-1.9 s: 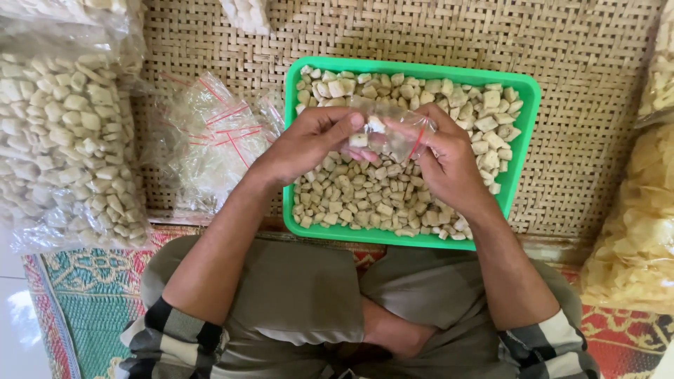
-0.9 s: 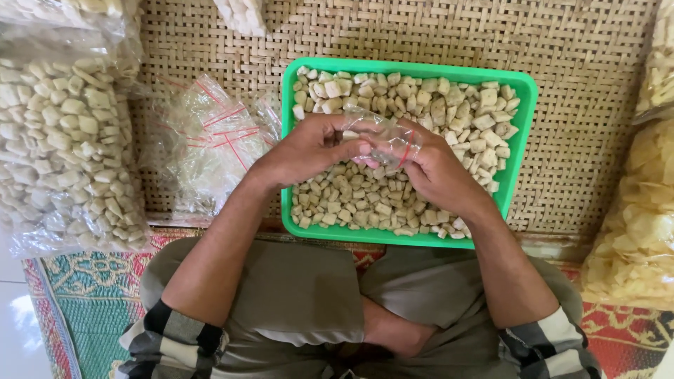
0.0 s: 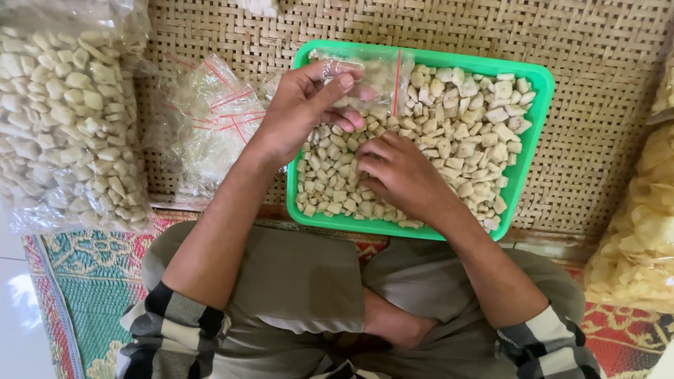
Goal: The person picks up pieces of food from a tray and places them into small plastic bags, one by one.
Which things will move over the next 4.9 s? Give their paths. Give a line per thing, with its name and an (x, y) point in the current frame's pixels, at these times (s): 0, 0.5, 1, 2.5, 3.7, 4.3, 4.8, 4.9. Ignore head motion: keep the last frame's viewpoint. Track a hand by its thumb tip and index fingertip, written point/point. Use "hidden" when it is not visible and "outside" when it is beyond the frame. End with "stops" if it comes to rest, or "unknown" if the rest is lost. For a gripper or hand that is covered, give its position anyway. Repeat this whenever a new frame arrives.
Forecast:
small clear zip bag with red seal: (368, 79) (367, 77) (371, 80) (385, 109) (390, 120) stops
pale square food piece: hidden hidden hidden (434, 119) (373, 103) (376, 99) (372, 102) (371, 102)
left hand: (347, 85)/(361, 74) (345, 81)/(361, 74) (349, 86)/(365, 74) (369, 113)/(382, 90) (379, 121)/(389, 106) (370, 108)/(385, 110) (375, 106)/(387, 99) (374, 107)/(387, 100)
right hand: (364, 182)/(361, 171) (370, 179)/(371, 169) (374, 169)/(362, 152) (434, 131)/(441, 111) (411, 136)/(397, 144) (406, 136)/(387, 127) (406, 134)/(399, 142) (408, 136)/(398, 140)

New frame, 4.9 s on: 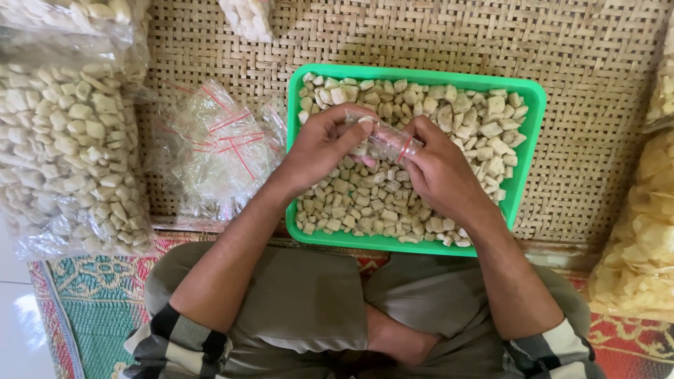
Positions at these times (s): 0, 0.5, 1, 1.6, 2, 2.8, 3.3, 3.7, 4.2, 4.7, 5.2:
small clear zip bag with red seal: (382, 137) (383, 140) (385, 141) (381, 148) (381, 138) (374, 122) (374, 108) (374, 110) (386, 130) stops
pale square food piece: (365, 120) hidden hidden hidden hidden hidden (343, 109) (343, 112) (357, 127) stops
pale square food piece: hidden hidden hidden hidden hidden hidden hidden (387, 150) (405, 122) (396, 132) (389, 122)
left hand: (368, 125)/(381, 117) (365, 118)/(378, 115) (367, 123)/(382, 117) (363, 123)/(372, 128) (362, 126)/(371, 124) (355, 113)/(365, 111) (357, 126)/(363, 101) (358, 127)/(362, 105) (370, 142)/(378, 121) (372, 135)/(379, 118) (373, 133)/(383, 121)
right hand: (402, 152)/(393, 156) (401, 149)/(379, 140) (406, 149)/(377, 139) (407, 153)/(373, 138) (406, 145)/(388, 127) (409, 132)/(407, 105) (346, 167)/(341, 147) (389, 155)/(387, 147) (420, 123)/(425, 122) (403, 144)/(409, 126) (395, 133)/(397, 125)

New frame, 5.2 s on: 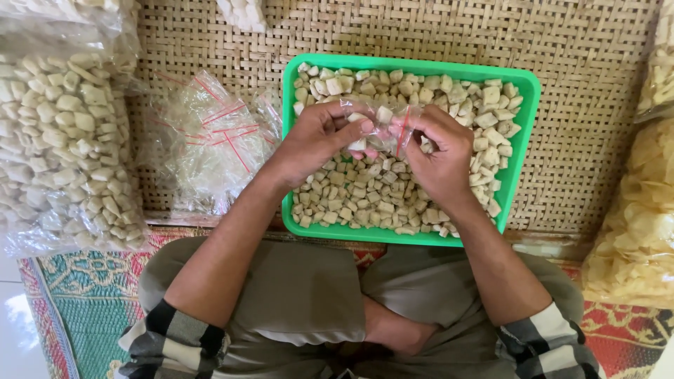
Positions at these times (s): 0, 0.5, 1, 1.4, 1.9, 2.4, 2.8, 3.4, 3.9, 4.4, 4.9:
small clear zip bag with red seal: (381, 127) (380, 127) (380, 135) (381, 132) (384, 139) (375, 123) (361, 100) (363, 104) (363, 108) (370, 121) (375, 126)
pale square food piece: (384, 115) (376, 123) (376, 124) (374, 119) (361, 115) (344, 103) (327, 86) (330, 87) (330, 90) (349, 104) (351, 108)
pale square food piece: hidden hidden hidden hidden hidden hidden hidden hidden (425, 116) (397, 137) (393, 133)
left hand: (369, 125)/(378, 114) (367, 124)/(375, 112) (372, 133)/(380, 121) (372, 131)/(376, 122) (369, 125)/(378, 123) (357, 110)/(365, 107) (339, 98)/(351, 83) (301, 75)/(349, 86) (346, 114)/(352, 95) (367, 132)/(370, 108) (370, 138)/(374, 110)
right hand: (391, 125)/(393, 117) (395, 131)/(381, 120) (391, 129)/(386, 121) (387, 133)/(382, 124) (394, 139)/(372, 129) (408, 127)/(393, 107) (350, 179)/(343, 171) (337, 184)/(337, 178) (421, 128)/(429, 103) (392, 130)/(391, 119) (404, 136)/(405, 116)

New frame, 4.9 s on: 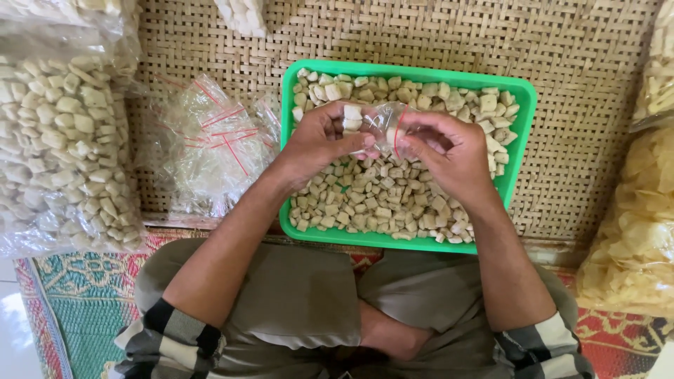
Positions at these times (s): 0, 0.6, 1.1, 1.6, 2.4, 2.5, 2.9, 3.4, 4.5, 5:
small clear zip bag with red seal: (375, 130) (378, 130) (381, 131) (376, 138) (348, 88) (350, 92) (348, 97) (351, 96) (358, 104) (358, 104)
pale square food piece: (352, 112) (353, 111) (353, 113) (347, 119) (305, 91) (309, 95) (307, 99) (309, 96) (316, 100) (315, 101)
pale square food piece: (393, 137) (393, 133) (375, 118) (365, 122) (323, 81) (327, 85) (326, 89) (328, 86) (336, 92) (335, 93)
left hand: (370, 141)/(374, 114) (371, 143)/(373, 112) (369, 139)/(371, 118) (368, 136)/(372, 117) (336, 99)/(331, 79) (337, 105)/(332, 83) (336, 108)/(333, 89) (335, 106)/(335, 83) (343, 113)/(348, 85) (343, 112)/(348, 87)
right hand: (404, 140)/(406, 119) (406, 141)/(409, 126) (406, 137)/(383, 125) (409, 143)/(377, 130) (357, 157)/(347, 145) (335, 180)/(317, 167) (343, 181)/(333, 166) (336, 183)/(328, 171) (324, 186)/(314, 169) (367, 174)/(366, 142)

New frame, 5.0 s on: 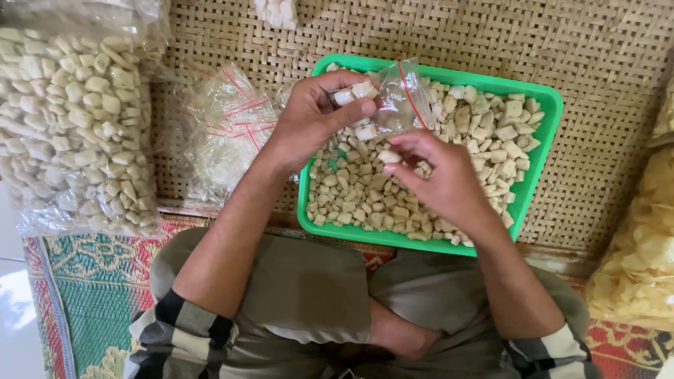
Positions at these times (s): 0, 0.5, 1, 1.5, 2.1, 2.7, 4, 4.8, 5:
small clear zip bag with red seal: (386, 102) (395, 127) (394, 139) (394, 141) (394, 142) (394, 146) (392, 145) (377, 96) (381, 104)
pale square food piece: (343, 97) (359, 115) (363, 122) (363, 122) (364, 125) (367, 130) (366, 129) hidden hidden
pale square food piece: (364, 89) (379, 113) (383, 121) (382, 122) (383, 124) (384, 130) (384, 132) (354, 94) (357, 102)
pale square food piece: (390, 157) (432, 127) (408, 140) (406, 145) (397, 148) (387, 150) (382, 146) (368, 107) (371, 114)
left hand: (371, 109)/(377, 85) (382, 132)/(389, 113) (388, 136)/(392, 119) (389, 136)/(394, 121) (386, 135)/(390, 123) (384, 154)/(389, 125) (381, 164)/(388, 123) (376, 124)/(365, 105) (375, 136)/(374, 96)
right hand: (387, 173)/(389, 141) (432, 143)/(440, 125) (417, 158)/(421, 140) (421, 153)/(418, 140) (424, 153)/(412, 145) (420, 158)/(398, 150) (420, 163)/(416, 176) (379, 162)/(379, 152) (365, 177)/(359, 156)

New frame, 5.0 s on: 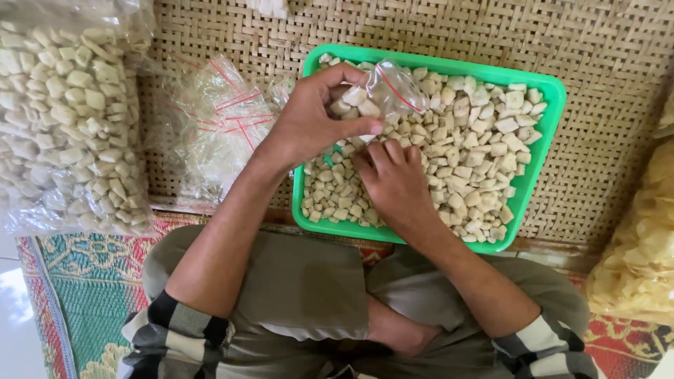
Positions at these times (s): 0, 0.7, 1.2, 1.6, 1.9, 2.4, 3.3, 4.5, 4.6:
small clear zip bag with red seal: (379, 98) (385, 123) (388, 133) (385, 141) (384, 141) (388, 146) (386, 139) (379, 99) (380, 97)
pale square food piece: (354, 96) (363, 119) (368, 130) (368, 134) (371, 135) (377, 137) (377, 129) (352, 102) (354, 98)
pale square food piece: (369, 108) (375, 131) (379, 141) (379, 146) (379, 149) hidden hidden hidden hidden
pale square food piece: hidden (435, 122) (430, 125) (407, 148) (403, 149) (395, 165) (389, 159) (385, 120) (387, 119)
left hand: (373, 131)/(371, 89) (382, 151)/(388, 114) (380, 159)/(394, 126) (381, 162)/(397, 129) (379, 166)/(397, 128) (380, 164)/(391, 136) (378, 156)/(388, 124) (372, 121)/(378, 100) (375, 116)/(381, 97)
right hand: (363, 173)/(357, 152) (442, 130)/(443, 114) (429, 131)/(438, 118) (416, 147)/(404, 134) (418, 159)/(406, 139) (407, 169)/(395, 161) (408, 162)/(402, 156) (421, 138)/(419, 125) (404, 166)/(403, 152)

